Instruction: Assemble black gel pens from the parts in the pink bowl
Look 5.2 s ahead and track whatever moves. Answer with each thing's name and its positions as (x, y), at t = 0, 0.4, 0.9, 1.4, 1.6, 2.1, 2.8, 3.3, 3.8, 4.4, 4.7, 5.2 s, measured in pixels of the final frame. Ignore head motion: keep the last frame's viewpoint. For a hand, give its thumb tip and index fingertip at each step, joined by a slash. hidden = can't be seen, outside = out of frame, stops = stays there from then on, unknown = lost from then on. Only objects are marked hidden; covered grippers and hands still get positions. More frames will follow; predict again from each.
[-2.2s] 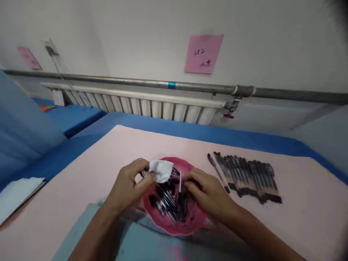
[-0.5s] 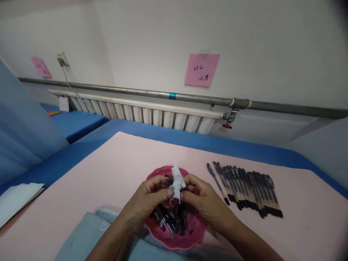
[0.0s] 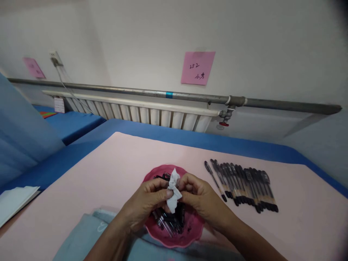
crumpled white tissue: (174, 191) (177, 194) (175, 189) (162, 177) (173, 184) (171, 183) (178, 191) (176, 193) (174, 184) (164, 176) (129, 158) (137, 161)
small black pen part: hidden hidden hidden (178, 191) (177, 190) (170, 188) (177, 184) (179, 186) (182, 188) (185, 180) (172, 208) hidden
left hand: (175, 190)/(174, 188) (178, 190)/(171, 195) (175, 184)/(174, 192) (160, 171)/(158, 179) (173, 181)/(174, 186) (170, 182)/(172, 187) (175, 188)/(178, 188) (177, 193)/(178, 188) (172, 183)/(171, 185) (163, 177)/(161, 178) (130, 159)/(128, 161) (137, 162)/(135, 164)
right hand: (175, 194)/(183, 190) (175, 196)/(182, 192) (176, 194)/(182, 191) (181, 193)/(187, 189) (181, 192)/(185, 190) (186, 187)/(184, 189) (190, 189)/(185, 190) (187, 190)/(179, 187) (187, 187)/(187, 190) (191, 179)/(191, 184) (179, 205)/(179, 209) (185, 187)/(181, 192)

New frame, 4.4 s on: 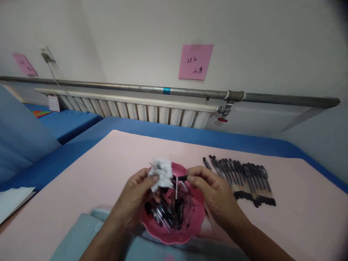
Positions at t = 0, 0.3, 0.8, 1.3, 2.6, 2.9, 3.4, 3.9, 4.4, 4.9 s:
crumpled white tissue: (162, 174) (125, 156) (134, 159) (144, 164) (157, 168) (149, 164) (169, 174) (171, 183) (175, 185) (180, 179)
small black pen part: (183, 178) (170, 206) hidden hidden hidden hidden hidden hidden hidden hidden
left hand: (160, 175)/(159, 176) (127, 158)/(125, 160) (134, 160)/(132, 163) (147, 164)/(144, 168) (154, 170)/(154, 171) (147, 168)/(146, 166) (166, 175)/(166, 178) (165, 185)/(169, 184) (167, 188)/(169, 188) (180, 187)/(183, 184)
right hand: (189, 177)/(189, 181) (177, 203)/(177, 207) (183, 184)/(179, 190) (180, 192)/(169, 195) (185, 185)/(178, 183) (216, 213)/(204, 204) (243, 237)/(227, 234) (236, 240)/(221, 240) (233, 239)/(220, 240) (234, 229)/(225, 231)

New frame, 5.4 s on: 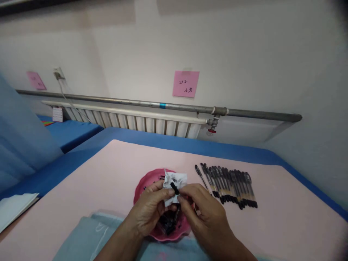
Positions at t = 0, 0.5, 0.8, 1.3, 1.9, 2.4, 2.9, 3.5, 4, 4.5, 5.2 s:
crumpled white tissue: (175, 186) (179, 192) (177, 191) (180, 193) (176, 188) (161, 175) (168, 184) (171, 183) (175, 184) (182, 203) (180, 189)
black pen cap: (175, 188) (183, 189) (182, 191) (182, 194) (181, 198) (174, 201) hidden hidden hidden hidden hidden
left hand: (176, 190)/(176, 184) (176, 189)/(178, 191) (178, 189)/(178, 184) (182, 192)/(178, 196) (179, 190)/(178, 191) (160, 176)/(160, 175) (168, 183)/(163, 185) (171, 184)/(170, 185) (173, 185)/(178, 186) (177, 201)/(182, 204) (176, 190)/(177, 190)
right hand: (185, 196)/(178, 196) (186, 193)/(185, 192) (185, 193)/(185, 192) (183, 197)/(185, 199) (184, 199)/(190, 196) (179, 206)/(178, 211) (190, 187)/(184, 189) (190, 190)/(186, 194) (188, 192)/(184, 196) (188, 193)/(183, 196) unknown

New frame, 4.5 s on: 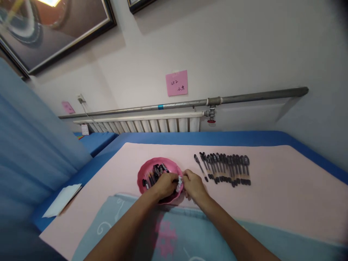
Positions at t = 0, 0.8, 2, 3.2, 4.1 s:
crumpled white tissue: (179, 183) (179, 174) (134, 153) (156, 189) (159, 186)
left hand: (175, 182)/(180, 185) (175, 175)/(177, 176) (135, 154)/(135, 154) (155, 186)/(159, 185) (157, 184)/(160, 183)

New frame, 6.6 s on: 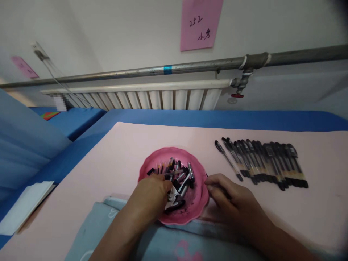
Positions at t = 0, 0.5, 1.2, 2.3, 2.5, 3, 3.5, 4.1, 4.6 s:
crumpled white tissue: (172, 194) (173, 182) (172, 197) (173, 201) (173, 198) (175, 187) (188, 205) (208, 183) (200, 191)
left hand: (166, 195)/(171, 199) (168, 179)/(171, 182) (163, 195)/(167, 195) (167, 205)/(172, 200) (174, 193)/(176, 194) (178, 186)/(174, 188) (194, 200)/(194, 201) (176, 165)/(192, 177) (203, 197)/(206, 185)
right hand: (211, 186)/(205, 188) (211, 186)/(206, 190) (209, 187)/(204, 190) (206, 193)/(204, 198) (207, 193)/(205, 200) (206, 192)/(204, 199) (206, 197)/(189, 184) (211, 177)/(204, 178) (205, 192)/(199, 191)

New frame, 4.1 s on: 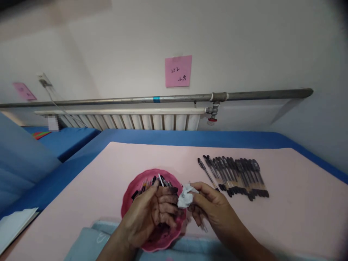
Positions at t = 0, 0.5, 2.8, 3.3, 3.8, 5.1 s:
crumpled white tissue: (186, 196) (180, 203) (147, 231) (157, 234) (163, 229) hidden
left hand: (161, 181)/(174, 192) (181, 207)/(185, 198) (136, 182)/(137, 188) stops
right hand: (187, 190)/(184, 192) (184, 203)/(180, 204) (147, 225)/(147, 234) (162, 229)/(161, 240) (158, 218)/(159, 228) (154, 201)/(155, 208)

